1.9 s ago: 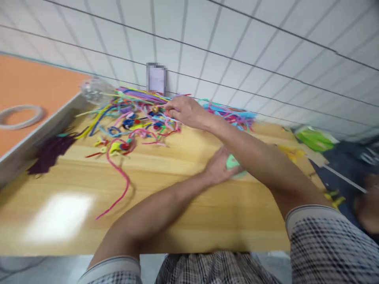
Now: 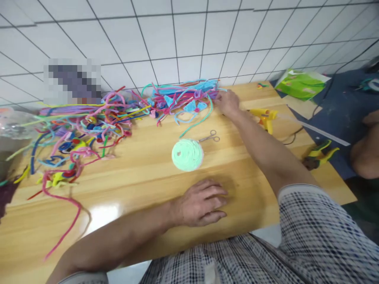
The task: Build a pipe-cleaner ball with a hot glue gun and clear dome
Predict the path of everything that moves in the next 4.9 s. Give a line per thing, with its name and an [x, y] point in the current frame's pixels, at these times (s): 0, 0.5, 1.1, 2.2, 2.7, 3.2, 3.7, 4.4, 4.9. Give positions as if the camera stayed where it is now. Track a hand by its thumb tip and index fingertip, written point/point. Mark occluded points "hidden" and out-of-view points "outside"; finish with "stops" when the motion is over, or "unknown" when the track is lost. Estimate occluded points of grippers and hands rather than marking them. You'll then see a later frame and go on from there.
short pink pipe cleaner: [217, 96] [232, 110] [225, 198] [205, 188] [205, 183] [209, 187] [204, 186] [192, 191] [190, 189]
left hand: [225, 218]/[226, 204] [221, 209]/[225, 205] [220, 200]/[218, 195] [202, 196]/[201, 196] [194, 186]/[193, 195] [198, 192]/[194, 204] [200, 199]/[199, 198] [192, 186]/[194, 193] [187, 183]/[192, 189]
right hand: [218, 99]/[216, 100] [237, 113]/[237, 114] [225, 184]/[227, 183] [214, 177]/[212, 172] [217, 174]/[222, 173] [217, 175]/[224, 174] [202, 187]/[209, 190] [196, 187]/[201, 191] [196, 187]/[200, 192]

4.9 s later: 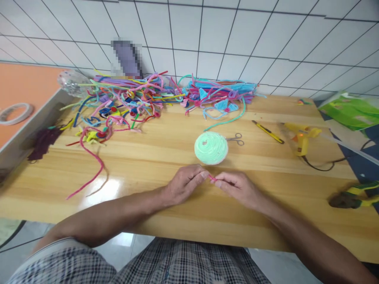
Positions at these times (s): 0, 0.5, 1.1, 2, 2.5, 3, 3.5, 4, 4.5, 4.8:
clear dome ball with mint-green pipe-cleaner coil: [211, 148] [211, 148] [211, 148] [211, 148] [211, 148] [220, 149] [223, 151] stops
short pink pipe cleaner: [212, 178] [210, 186] [210, 184] [208, 181] [227, 158] [233, 154] [238, 155] [237, 155] [238, 158] [241, 158]
left hand: [207, 174]/[208, 182] [208, 174]/[207, 182] [208, 176]/[212, 183] [199, 166]/[202, 173] [201, 159]/[191, 136] [227, 162]/[214, 132] [221, 157]/[215, 135] [224, 159]/[215, 136] [219, 153]/[217, 137] [221, 154]/[218, 137]
right hand: [213, 182]/[213, 189] [209, 191]/[206, 199] [211, 188]/[208, 196] [213, 191]/[210, 195] [237, 167]/[231, 172] [242, 159]/[242, 167] [245, 156]/[248, 167] [245, 158]/[246, 168] [235, 160]/[234, 153] [236, 159]/[233, 156]

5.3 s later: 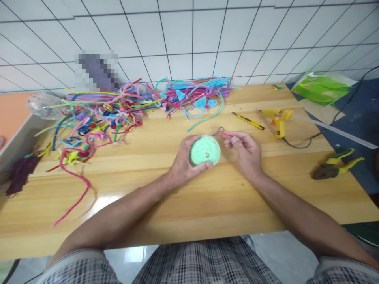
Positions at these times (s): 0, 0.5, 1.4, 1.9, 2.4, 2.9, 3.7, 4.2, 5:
clear dome ball with mint-green pipe-cleaner coil: [205, 151] [204, 150] [204, 150] [204, 152] [252, 184] stops
short pink pipe cleaner: [224, 135] [220, 123] [210, 123] stops
tangled bunch of multicolored pipe cleaners: [130, 95] [130, 95] [130, 95] [130, 95] [130, 95] [130, 95] [124, 95] [106, 74] [136, 101]
left hand: [212, 165]/[202, 137] [210, 162]/[200, 135] [209, 164]/[199, 133] [208, 161]/[200, 133] [189, 141]/[193, 131] [145, 92]/[145, 78] [115, 86]/[112, 90] [87, 49]/[84, 62] [155, 105]/[156, 94]
right hand: [230, 136]/[226, 135] [224, 123]/[220, 121] [217, 123]/[210, 123] [215, 123]/[210, 125] [215, 124]/[210, 125] stops

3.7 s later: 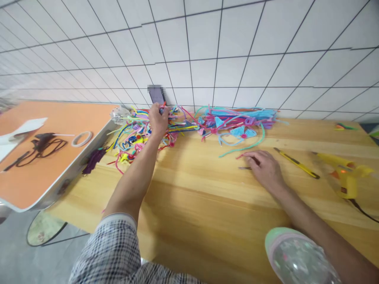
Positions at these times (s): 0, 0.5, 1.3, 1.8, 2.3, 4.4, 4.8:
tangled bunch of multicolored pipe cleaners: [171, 116] [164, 101] [178, 121] [179, 107] [178, 102] [174, 116] [174, 116]
left hand: [167, 108]/[164, 111] [157, 83]/[152, 92] [193, 126]/[195, 117] [178, 103]/[178, 104] [175, 95]/[179, 95] [196, 112]/[195, 116] [196, 113]/[196, 115]

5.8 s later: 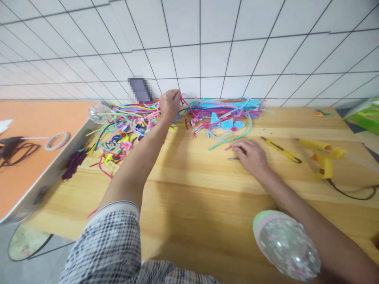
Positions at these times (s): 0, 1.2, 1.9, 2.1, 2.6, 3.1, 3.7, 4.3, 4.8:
clear dome ball with mint-green pipe-cleaner coil: [286, 244] [286, 244] [253, 216] [239, 201] [221, 178] [215, 178] [219, 180] stops
short red pipe cleaner: [179, 96] [299, 257] [281, 208] [274, 178] [234, 152] [235, 155] stops
tiny red pipe-cleaner piece: [187, 124] [187, 124] [187, 124] [187, 124] [187, 124] [187, 124] [187, 124] [185, 122] [210, 136]
left hand: [181, 92]/[184, 95] [278, 249]/[296, 265] [259, 249]/[257, 197] [238, 226]/[242, 187] [223, 195]/[213, 172] [220, 200]/[212, 162] [224, 199]/[216, 166] [227, 202]/[220, 166] [224, 198]/[218, 167]
right hand: [235, 147]/[230, 149] [247, 142]/[248, 144] [282, 214]/[276, 208] [274, 188]/[268, 183] [238, 162]/[230, 150] [212, 193]/[215, 165] [207, 141]/[206, 140] [188, 124]/[188, 126] [206, 140]/[215, 138]

